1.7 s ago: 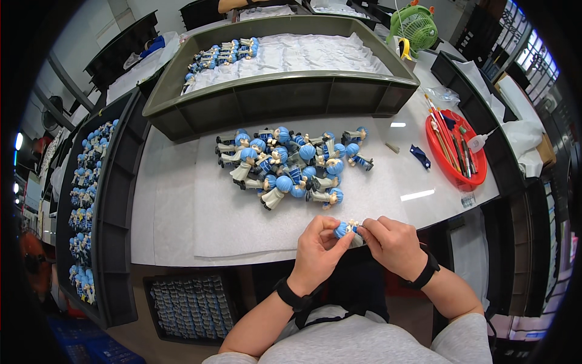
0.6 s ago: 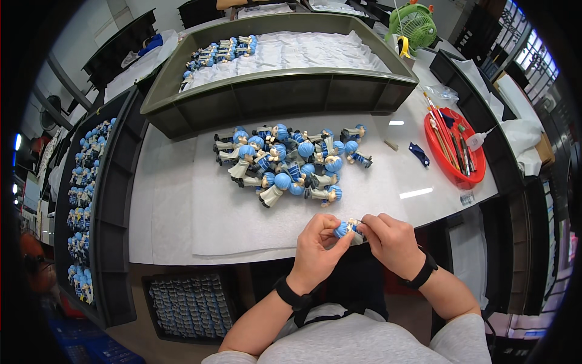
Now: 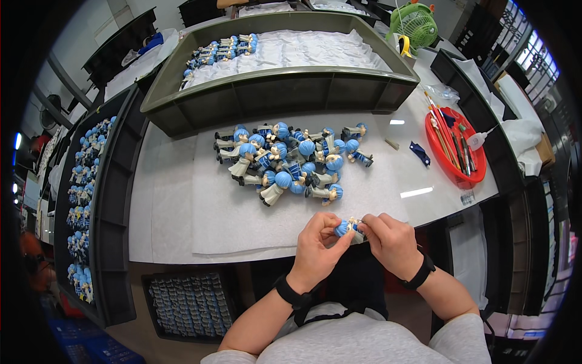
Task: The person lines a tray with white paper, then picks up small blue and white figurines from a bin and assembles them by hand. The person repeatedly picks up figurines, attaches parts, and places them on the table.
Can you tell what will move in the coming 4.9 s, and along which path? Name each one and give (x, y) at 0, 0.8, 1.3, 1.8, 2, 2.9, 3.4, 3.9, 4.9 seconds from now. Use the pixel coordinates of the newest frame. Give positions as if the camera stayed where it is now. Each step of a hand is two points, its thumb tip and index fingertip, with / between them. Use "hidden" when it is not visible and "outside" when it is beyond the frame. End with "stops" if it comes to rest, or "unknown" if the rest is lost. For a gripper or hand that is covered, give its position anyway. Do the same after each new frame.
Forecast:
black craft knife: (362, 221) (362, 224) (362, 222) (363, 221) (362, 224) (362, 224) (363, 222) (376, 225) (420, 168)
right hand: (362, 226)/(369, 225) (362, 228)/(368, 227) (363, 228)/(368, 225) (362, 229)/(367, 225) (362, 229)/(367, 225) (363, 229)/(368, 227) (363, 229)/(367, 225) (363, 225)/(367, 219) (381, 223)/(359, 225)

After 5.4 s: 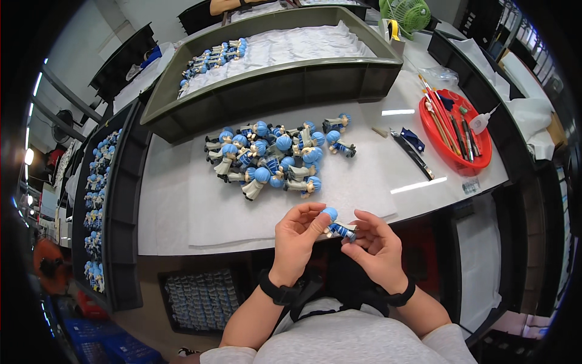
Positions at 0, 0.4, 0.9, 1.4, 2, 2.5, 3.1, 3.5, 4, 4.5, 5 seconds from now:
blue-haired figurine: (338, 227) (344, 227) (348, 230) (502, 207) hidden hidden hidden hidden hidden hidden hidden
blue-haired figurine: (303, 186) (303, 186) (303, 186) (303, 186) (303, 186) (303, 186) (303, 186) (324, 195) (319, 223) stops
left hand: (327, 218)/(324, 203) (331, 215)/(336, 206) (338, 227)/(340, 210) (338, 211)/(343, 200) (342, 221)/(345, 206) (349, 221)/(349, 205) (337, 213)/(343, 202) (323, 203)/(330, 184) (302, 214)/(307, 200) (304, 216)/(309, 201) (308, 217)/(314, 206)
right hand: (345, 246)/(353, 215) (350, 247)/(364, 218) (355, 243)/(354, 221) (499, 212)/(502, 208) (472, 213)/(473, 213) (485, 211)/(487, 208) (387, 208)/(385, 197) (364, 214)/(360, 203) (341, 222)/(322, 220) (326, 244)/(334, 211) (323, 248)/(341, 207)

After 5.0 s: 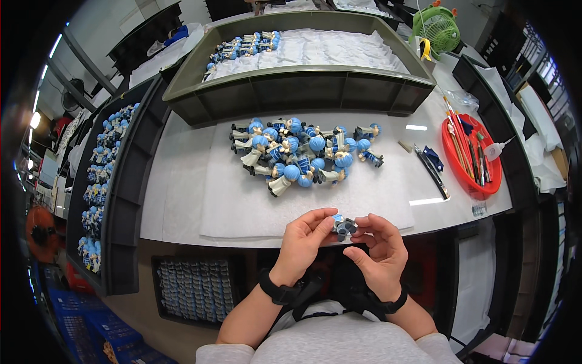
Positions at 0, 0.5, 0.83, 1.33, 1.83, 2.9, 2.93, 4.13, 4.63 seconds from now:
blue-haired figurine: (344, 227) (348, 226) (376, 230) (490, 237) hidden hidden hidden hidden hidden
blue-haired figurine: (369, 154) (369, 154) (369, 154) (369, 154) (369, 154) (369, 154) (375, 153) (327, 231) (330, 228)
left hand: (332, 220)/(337, 211) (338, 229)/(334, 204) (361, 241)/(365, 217) (358, 224)/(364, 215) (371, 222)/(377, 210) (350, 241)/(358, 232) (345, 241)/(353, 232) (315, 226)/(318, 206) (315, 225)/(323, 212)
right hand: (345, 253)/(368, 215) (357, 242)/(363, 219) (385, 237)/(387, 222) (487, 241)/(490, 241) (477, 240)/(477, 239) (384, 169)/(387, 148) (379, 167)/(384, 147) (339, 248)/(351, 216) (328, 249)/(349, 215)

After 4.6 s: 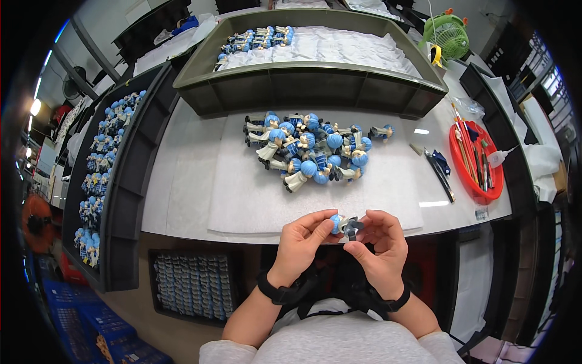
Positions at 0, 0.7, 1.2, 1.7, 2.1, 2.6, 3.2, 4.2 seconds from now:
blue-haired figurine: (346, 226) (345, 221) (355, 221) (362, 223) (373, 223) (374, 224) (378, 212) (376, 211)
small beige and red sanding piece: (416, 149) (416, 149) (416, 149) (416, 149) (416, 149) (416, 149) (416, 149) (398, 193)
left hand: (330, 222)/(337, 210) (334, 225)/(329, 200) (343, 229)/(342, 203) (356, 235)/(357, 210) (364, 234)/(366, 210) (366, 239)/(369, 215) (373, 230)/(367, 211) (375, 229)/(370, 212)
right hand: (344, 247)/(366, 213) (349, 248)/(362, 216) (361, 242)/(374, 216) (371, 237)/(376, 217) (382, 235)/(388, 215) (380, 240)/(388, 216) (442, 198)/(445, 181) (401, 198)/(399, 184)

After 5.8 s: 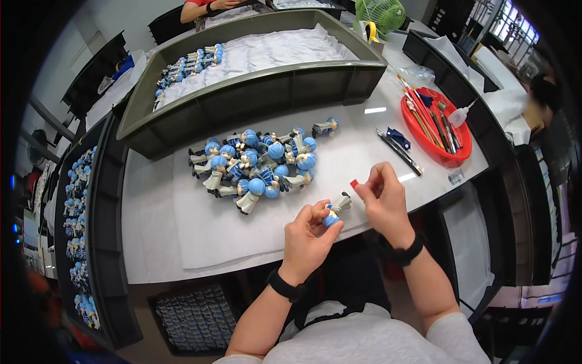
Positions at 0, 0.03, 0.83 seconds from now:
right hand: (356, 187)/(367, 185) (354, 190)/(365, 187) (359, 162)/(360, 153)

